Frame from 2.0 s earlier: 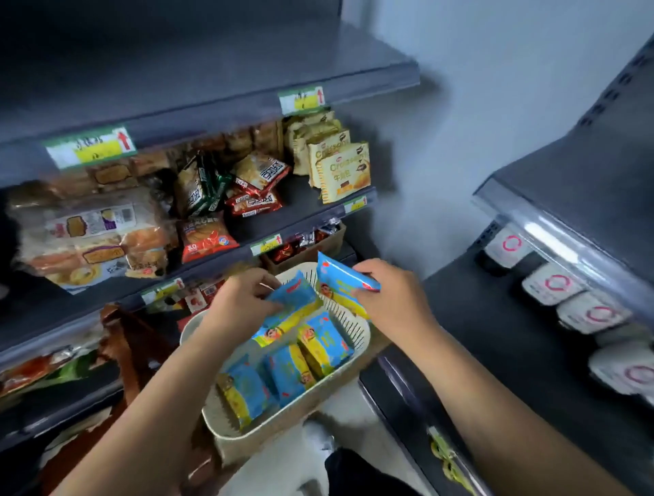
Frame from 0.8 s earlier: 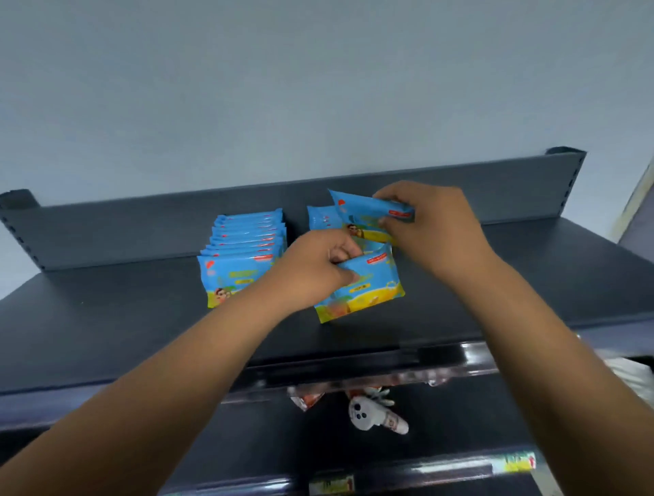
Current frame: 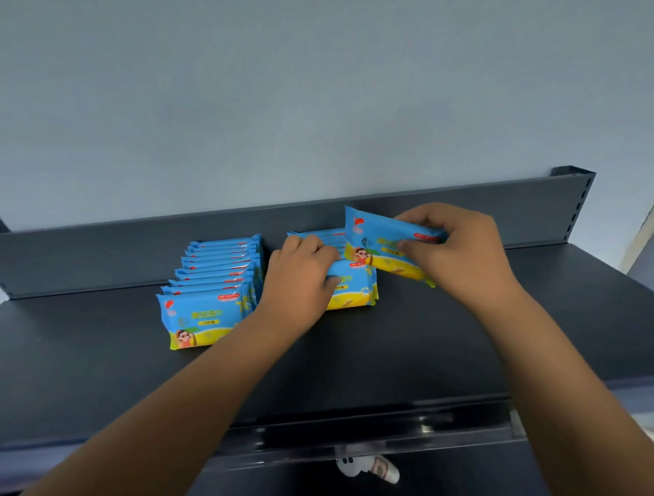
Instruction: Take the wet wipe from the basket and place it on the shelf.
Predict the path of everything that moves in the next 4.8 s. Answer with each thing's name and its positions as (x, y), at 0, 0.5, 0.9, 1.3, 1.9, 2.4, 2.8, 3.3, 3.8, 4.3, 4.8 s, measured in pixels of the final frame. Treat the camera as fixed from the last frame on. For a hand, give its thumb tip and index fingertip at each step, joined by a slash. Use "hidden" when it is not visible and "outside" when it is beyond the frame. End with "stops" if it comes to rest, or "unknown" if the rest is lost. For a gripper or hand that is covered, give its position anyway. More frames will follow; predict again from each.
blue and yellow wet wipe pack: (388, 245) (349, 286) (342, 287) (349, 282) stops
left hand: (339, 276)/(332, 253) (323, 291)/(299, 249) (318, 291)/(299, 254) (331, 314)/(315, 258) outside outside outside outside outside outside outside
right hand: (409, 242)/(398, 226) (360, 278)/(355, 258) (350, 283)/(341, 255) (345, 271)/(352, 240) outside outside outside outside outside outside outside

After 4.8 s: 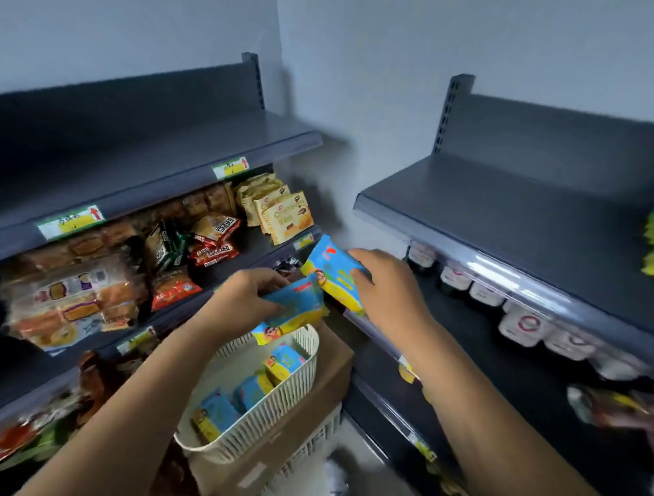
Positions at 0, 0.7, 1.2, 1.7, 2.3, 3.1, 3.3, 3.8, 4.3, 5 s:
blue and yellow wet wipe pack: (291, 309) outside outside outside hidden hidden hidden hidden hidden hidden
blue and yellow wet wipe pack: (336, 272) outside outside outside outside outside stops
blue and yellow wet wipe pack: hidden hidden hidden hidden hidden hidden hidden (267, 351) (277, 365) (281, 368)
left hand: (280, 313)/(288, 293) outside outside outside outside outside (482, 299)/(433, 254) (231, 349)/(198, 330) (209, 393)/(203, 402) (222, 404)/(213, 409)
right hand: (359, 269)/(350, 253) outside outside outside outside outside (512, 290)/(520, 251) (263, 323)/(266, 295) (268, 345)/(278, 348) (279, 360)/(286, 348)

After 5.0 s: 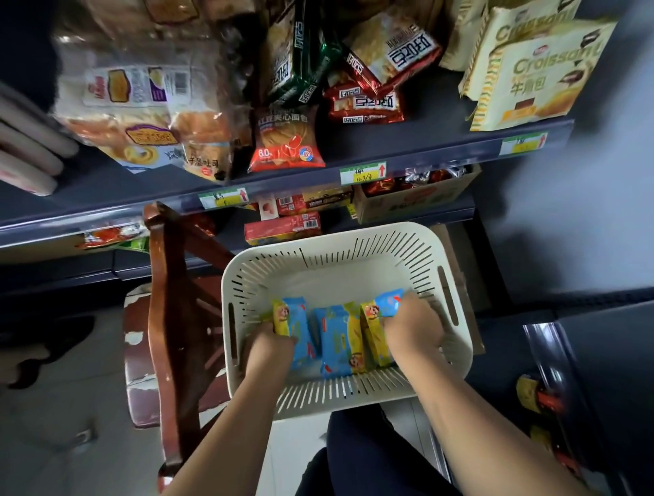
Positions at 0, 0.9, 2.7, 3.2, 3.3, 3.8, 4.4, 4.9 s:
left hand: (297, 337)/(286, 334) outside unknown

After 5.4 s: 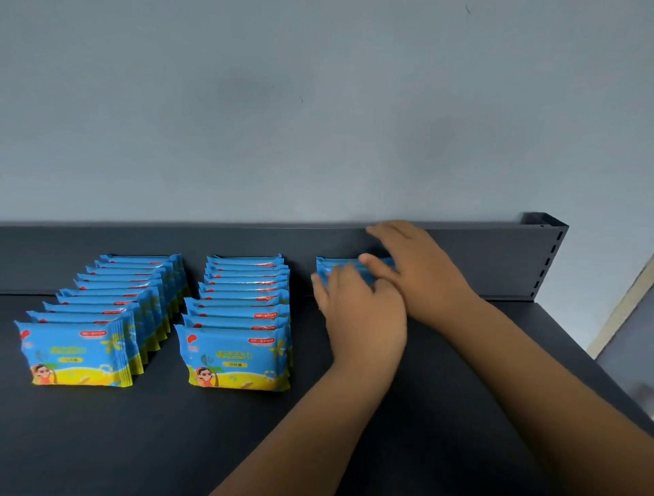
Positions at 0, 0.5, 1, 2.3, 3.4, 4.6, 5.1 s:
left hand: (373, 281)/(365, 269) (297, 302)/(253, 261) unknown
right hand: (364, 254)/(371, 231) (332, 292)/(340, 235) outside outside outside outside outside

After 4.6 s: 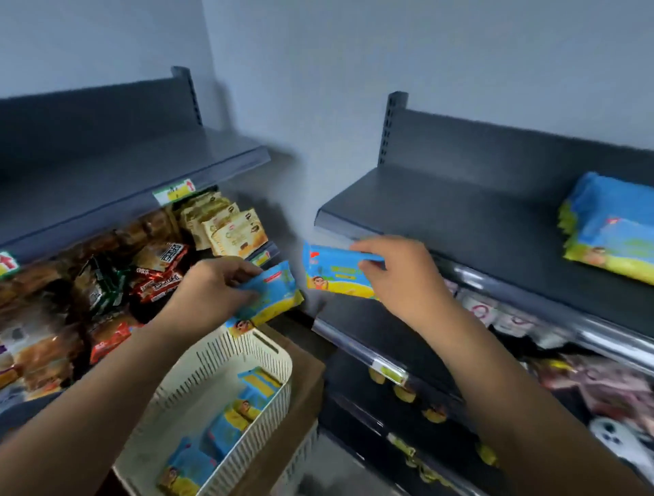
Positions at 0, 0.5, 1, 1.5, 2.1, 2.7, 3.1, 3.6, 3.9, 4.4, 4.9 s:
blue and yellow wet wipe pack: (266, 298) (596, 250) outside outside outside outside outside stops
blue and yellow wet wipe pack: (342, 272) outside outside outside hidden hidden hidden hidden hidden hidden hidden
left hand: (257, 298)/(263, 279) (566, 237)/(600, 220) outside outside outside outside outside outside outside (397, 339)/(331, 304) (224, 364)/(186, 353)
right hand: (365, 265)/(353, 251) outside outside outside outside outside outside outside outside (406, 315)/(394, 269) (242, 354)/(239, 324)

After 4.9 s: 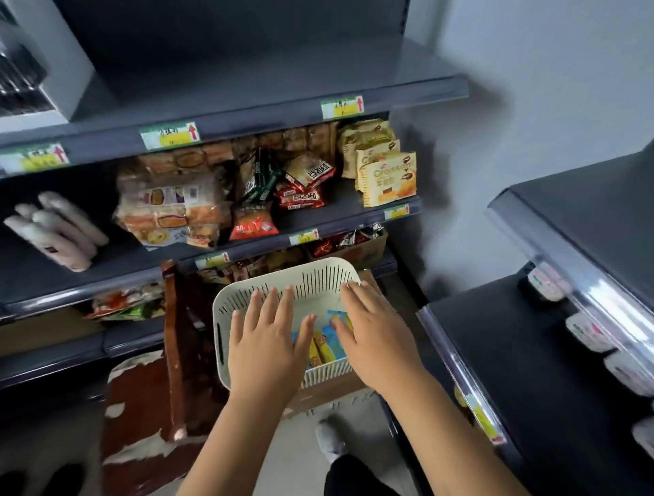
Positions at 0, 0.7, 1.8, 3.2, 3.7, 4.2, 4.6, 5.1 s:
blue and yellow wet wipe pack: hidden (261, 346) (265, 292) hidden hidden hidden hidden hidden
blue and yellow wet wipe pack: hidden (333, 317) (323, 284) hidden hidden hidden hidden hidden
left hand: (311, 314)/(286, 282) (261, 355)/(260, 357) (265, 302)/(261, 296) unknown
right hand: (332, 314)/(344, 279) (339, 319)/(343, 317) (332, 294)/(329, 282) unknown

